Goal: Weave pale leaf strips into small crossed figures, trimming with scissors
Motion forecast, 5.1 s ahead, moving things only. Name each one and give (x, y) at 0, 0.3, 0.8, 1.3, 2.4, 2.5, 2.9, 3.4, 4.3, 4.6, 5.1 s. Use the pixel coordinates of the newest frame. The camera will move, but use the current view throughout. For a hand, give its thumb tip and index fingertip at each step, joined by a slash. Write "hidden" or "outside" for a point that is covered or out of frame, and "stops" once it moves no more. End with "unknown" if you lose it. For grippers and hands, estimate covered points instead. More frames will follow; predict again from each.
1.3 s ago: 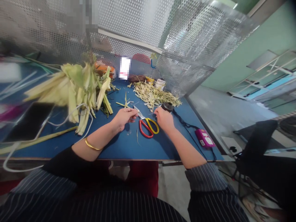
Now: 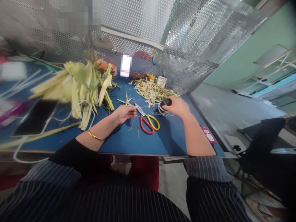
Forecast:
red and yellow scissors: (147, 120) (147, 120) (156, 122) (162, 120) (161, 121) (158, 122) (158, 131) stops
right hand: (163, 106)/(167, 101) (162, 112)/(166, 106) (152, 124)/(151, 119) (161, 115)/(157, 119) (156, 118)/(156, 119) (156, 122)/(157, 120) (144, 114)/(140, 107) (141, 110)/(140, 112) (146, 109)/(144, 108) (139, 108)/(138, 107) (140, 107)/(141, 109)

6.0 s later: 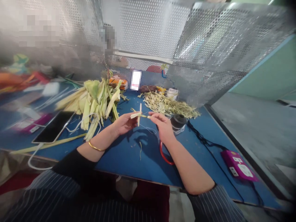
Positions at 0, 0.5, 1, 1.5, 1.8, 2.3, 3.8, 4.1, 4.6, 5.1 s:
crossed woven leaf figure: (140, 115) (144, 120) (144, 120) (145, 122) (146, 122) (145, 120) (146, 124) (147, 121) (146, 121) (144, 124)
thin white thread piece: (148, 128) (149, 129) (150, 130) (150, 132) (150, 132) (150, 130) (141, 133) (143, 132) (146, 130) hidden
left hand: (139, 113)/(141, 115) (140, 115)/(144, 118) (145, 120)/(147, 118) (146, 120)/(148, 119) (146, 120)/(149, 120) (146, 120)/(148, 119) (146, 125)/(147, 125) (148, 124)/(149, 120) (148, 122)/(149, 122) (148, 123)/(147, 123)
right hand: (151, 118)/(151, 119) (147, 122)/(148, 123) (146, 122)/(148, 125) (148, 121)/(148, 122) (148, 121)/(149, 122) (151, 120)/(149, 118) (146, 123)/(148, 119) (150, 120)/(151, 118) (150, 121)/(150, 121) (149, 122)/(150, 122)

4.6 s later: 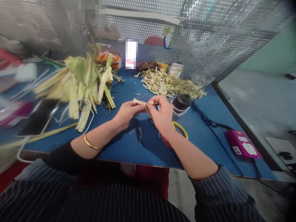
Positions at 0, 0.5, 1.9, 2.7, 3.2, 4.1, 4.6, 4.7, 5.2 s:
crossed woven leaf figure: (145, 104) (143, 108) (140, 111) (139, 110) (143, 108) (141, 111) (140, 111) (140, 111) (134, 101)
left hand: (147, 106)/(148, 106) (147, 106)/(146, 106) (143, 106)/(142, 107) (142, 108)/(142, 108) (145, 103)/(146, 107) (145, 110)/(143, 111) (145, 109)/(144, 110) (144, 108)/(142, 109) (138, 100)/(136, 102)
right hand: (149, 104)/(150, 104) (148, 105)/(150, 105) (147, 107)/(145, 108) (146, 108)/(142, 108) (147, 108)/(148, 110) (147, 107)/(146, 110) (145, 106)/(146, 110) (146, 105)/(145, 108) (148, 113)/(148, 114)

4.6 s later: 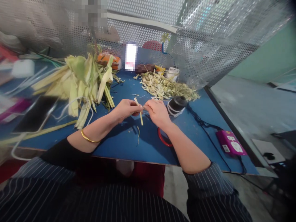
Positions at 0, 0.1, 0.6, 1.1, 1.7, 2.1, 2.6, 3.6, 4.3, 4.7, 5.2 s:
crossed woven leaf figure: (140, 110) (139, 110) (134, 101) (140, 108) (137, 105) (142, 112) (145, 116) (140, 106) (145, 110) (138, 103) (142, 111)
thin white thread piece: (145, 112) (145, 112) (142, 113) (145, 106) (143, 106) hidden hidden hidden hidden hidden hidden
left hand: (144, 108)/(143, 110) (143, 107)/(141, 108) (137, 99)/(136, 101) (143, 106)/(144, 106) (141, 103)/(138, 103) (146, 112)/(144, 112) (150, 116)/(148, 114) (141, 106)/(141, 106) (147, 110)/(148, 107) (142, 102)/(141, 101) (146, 111)/(146, 109)
right hand: (144, 105)/(144, 109) (145, 105)/(144, 107) (147, 113)/(146, 114) (147, 104)/(149, 106) (147, 107)/(146, 109) (146, 107)/(144, 108) (146, 108)/(147, 112) (145, 107)/(143, 106) (145, 106)/(147, 111) (144, 108)/(144, 111) (145, 106)/(144, 108)

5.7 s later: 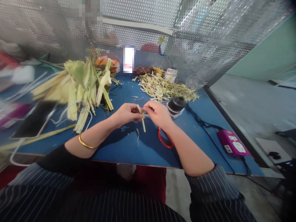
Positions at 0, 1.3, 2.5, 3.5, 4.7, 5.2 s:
crossed woven leaf figure: (142, 116) (141, 114) (140, 109) (138, 122) stops
left hand: (145, 117)/(144, 115) (144, 116)/(144, 113) (136, 109)/(141, 107) (136, 119)/(135, 119) (142, 112)/(141, 116) (144, 117)/(143, 118)
right hand: (145, 108)/(145, 111) (147, 106)/(146, 109) (146, 110)/(141, 111) (145, 118)/(140, 117) (144, 120)/(142, 115) (146, 110)/(143, 105)

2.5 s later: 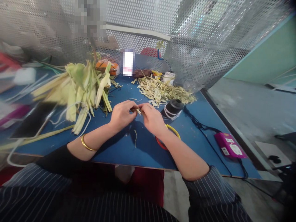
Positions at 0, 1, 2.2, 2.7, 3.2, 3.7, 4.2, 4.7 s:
crossed woven leaf figure: (138, 111) (136, 123) (135, 122) (136, 124) (137, 121) (134, 119) (135, 121) (135, 121)
left hand: (134, 111)/(138, 109) (134, 120)/(133, 120) (140, 113)/(139, 117) (142, 118)/(140, 119) (141, 117)/(141, 118) (139, 113)/(139, 113) (140, 115)/(140, 114) (139, 115)/(139, 114)
right hand: (144, 112)/(138, 113) (143, 120)/(138, 119) (142, 122)/(140, 117) (144, 112)/(141, 107) (143, 115)/(142, 117) (141, 115)/(141, 116) (143, 113)/(141, 111) (140, 119)/(136, 112)

